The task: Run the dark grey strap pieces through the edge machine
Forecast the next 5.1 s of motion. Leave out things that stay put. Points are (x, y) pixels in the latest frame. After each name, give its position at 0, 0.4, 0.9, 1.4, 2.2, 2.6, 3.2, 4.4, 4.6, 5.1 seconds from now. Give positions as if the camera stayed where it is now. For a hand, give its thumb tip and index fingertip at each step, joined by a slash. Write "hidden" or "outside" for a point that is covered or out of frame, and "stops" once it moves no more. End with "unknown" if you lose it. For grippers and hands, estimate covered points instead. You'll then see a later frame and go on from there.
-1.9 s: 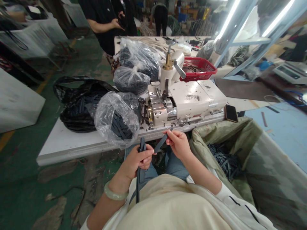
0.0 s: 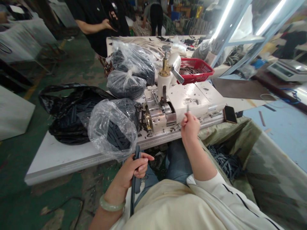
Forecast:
bundle of dark grey straps: (134, 178) (147, 175) (141, 188) (143, 183) (141, 174) (142, 174) (141, 172) (139, 172) (136, 174) (135, 175)
dark grey strap piece: hidden hidden (164, 148) (165, 155) (165, 150) (161, 151) (160, 154) (165, 126) (166, 118) (182, 114)
left hand: (150, 159)/(153, 160) (163, 162)/(167, 163) (157, 163)/(160, 166) (156, 160)/(155, 165) (153, 153)/(151, 156) (154, 153)/(155, 155) (153, 151)/(155, 148) (149, 148)/(151, 148) (146, 149)/(148, 151) (145, 150)/(147, 150)
right hand: (192, 111)/(191, 115) (214, 137)/(207, 133) (171, 139)/(170, 139) (176, 152)/(174, 149) (172, 154)/(172, 138) (169, 152)/(166, 147) (165, 153)/(164, 156) (165, 126)/(166, 132) (165, 116)/(167, 123) (184, 113)/(183, 119)

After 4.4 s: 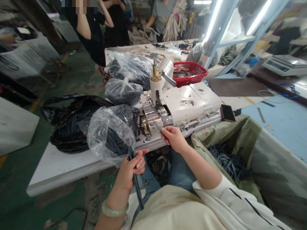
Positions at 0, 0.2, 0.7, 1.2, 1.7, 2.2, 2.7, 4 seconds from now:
bundle of dark grey straps: (135, 178) (132, 179) (131, 180) (151, 182) (139, 197) (143, 191) (141, 183) (133, 180)
dark grey strap piece: (160, 129) (161, 121) (177, 117) hidden hidden hidden hidden hidden
dark grey strap piece: hidden hidden hidden hidden (166, 152) (165, 160) (165, 158) hidden
left hand: (144, 152)/(147, 152) (142, 153)/(144, 155) (141, 154)/(144, 155) (167, 163)/(169, 165) (155, 167)/(161, 171) (156, 162)/(156, 167) (155, 159)/(153, 163) (144, 152)/(146, 156)
right hand: (160, 129)/(161, 135) (160, 120)/(162, 126) (178, 115)/(178, 121) (185, 149)/(180, 150) (173, 140)/(171, 142) (179, 158)/(172, 158) (175, 147)/(163, 156) (233, 132)/(220, 130)

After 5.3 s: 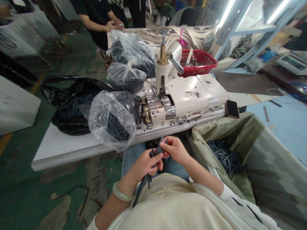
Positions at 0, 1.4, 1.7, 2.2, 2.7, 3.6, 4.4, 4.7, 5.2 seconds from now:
bundle of dark grey straps: (145, 177) (143, 175) (142, 175) (138, 170) (137, 169) (139, 179) (138, 174) (138, 173) (134, 169)
dark grey strap piece: (160, 148) (164, 144) (163, 143) (163, 110) (195, 103) hidden hidden hidden hidden
dark grey strap piece: hidden (154, 146) (154, 146) (147, 143) (147, 141) (162, 147) (158, 142) (156, 141) (162, 109)
left hand: (163, 153)/(164, 157) (161, 152)/(160, 158) (161, 152)/(160, 158) (154, 146)/(157, 149) (153, 145)/(157, 148) (157, 155)/(157, 159) (156, 153)/(155, 157) (157, 152)/(157, 156) (150, 146)/(154, 150)
right hand: (160, 144)/(161, 148) (161, 143)/(162, 148) (163, 144)/(159, 142) (164, 108)/(165, 115) (201, 107)/(196, 109) (165, 140)/(161, 142) (158, 138)/(162, 144) (157, 137)/(154, 142) (162, 107)/(164, 113)

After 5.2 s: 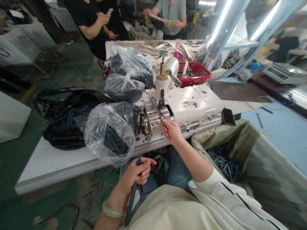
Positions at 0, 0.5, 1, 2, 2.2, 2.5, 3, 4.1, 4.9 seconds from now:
bundle of dark grey straps: (135, 188) (135, 188) (151, 177) (147, 194) (150, 194) (151, 191) (146, 188) (147, 182) (140, 176)
dark grey strap piece: hidden hidden hidden (161, 189) (159, 187) (159, 179) (163, 171) (168, 144) (180, 116)
left hand: (151, 161)/(155, 164) (153, 161)/(157, 164) (150, 148)/(156, 150) (161, 173)/(161, 181) (165, 177)/(164, 185) (162, 169)/(162, 180) (158, 169)/(160, 175) (154, 160)/(158, 169) (145, 155)/(153, 163)
right hand: (162, 119)/(164, 125) (219, 127)/(211, 126) (154, 183)/(153, 194) (164, 182)/(163, 182) (163, 177)/(162, 176) (163, 174)/(161, 165) (171, 167)/(171, 162) (167, 141)/(165, 147) (183, 114)/(181, 120)

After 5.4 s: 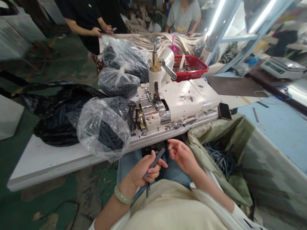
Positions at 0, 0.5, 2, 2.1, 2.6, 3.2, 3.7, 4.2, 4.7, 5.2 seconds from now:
bundle of dark grey straps: (147, 180) (138, 179) (127, 171) (128, 171) (146, 165) (137, 172) (137, 173) (134, 172) (130, 171) (132, 173)
dark grey strap piece: (155, 162) (155, 159) (203, 123) (232, 131) hidden hidden hidden hidden hidden hidden
dark grey strap piece: hidden hidden hidden hidden (151, 167) (152, 162) (152, 165) (148, 160) (158, 131) (157, 127)
left hand: (155, 150)/(165, 167) (148, 160)/(147, 167) (128, 150)/(135, 158) (125, 147)/(139, 156) (155, 157)/(156, 144) (142, 152)/(144, 149) (145, 153)/(146, 157) (141, 152)/(146, 150) (136, 149)/(142, 148) (140, 151)/(146, 153)
right hand: (179, 147)/(172, 145) (163, 159)/(162, 158) (216, 120)/(209, 118) (240, 136)/(229, 126) (150, 167)/(151, 172) (155, 168)/(155, 173) (160, 155)/(152, 169) (148, 161)/(150, 168) (155, 127)/(152, 133) (156, 123)/(153, 128)

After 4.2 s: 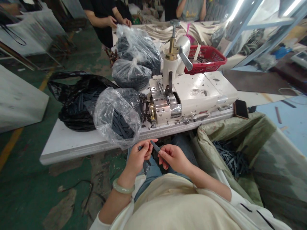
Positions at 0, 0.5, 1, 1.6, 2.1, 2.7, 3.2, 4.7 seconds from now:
bundle of dark grey straps: (144, 160) (141, 158) (143, 161) (141, 162) (157, 153) (138, 152) (146, 172) (146, 166)
dark grey strap piece: (158, 150) (169, 123) (168, 119) (177, 105) hidden hidden hidden hidden
dark grey strap piece: hidden hidden hidden hidden hidden (155, 160) (159, 163) (170, 109)
left hand: (151, 142)/(156, 141) (147, 138)/(152, 138) (151, 141)/(155, 144) (150, 142)/(154, 146) (152, 134)/(164, 135) (137, 137)/(140, 131) (162, 161)/(162, 170) (161, 159)/(162, 164)
right hand: (158, 151)/(159, 158) (166, 119)/(163, 125) (168, 115)/(164, 120) (180, 101)/(178, 107) (209, 144)/(202, 142) (161, 166)/(164, 172) (166, 160)/(164, 159) (168, 106)/(169, 113)

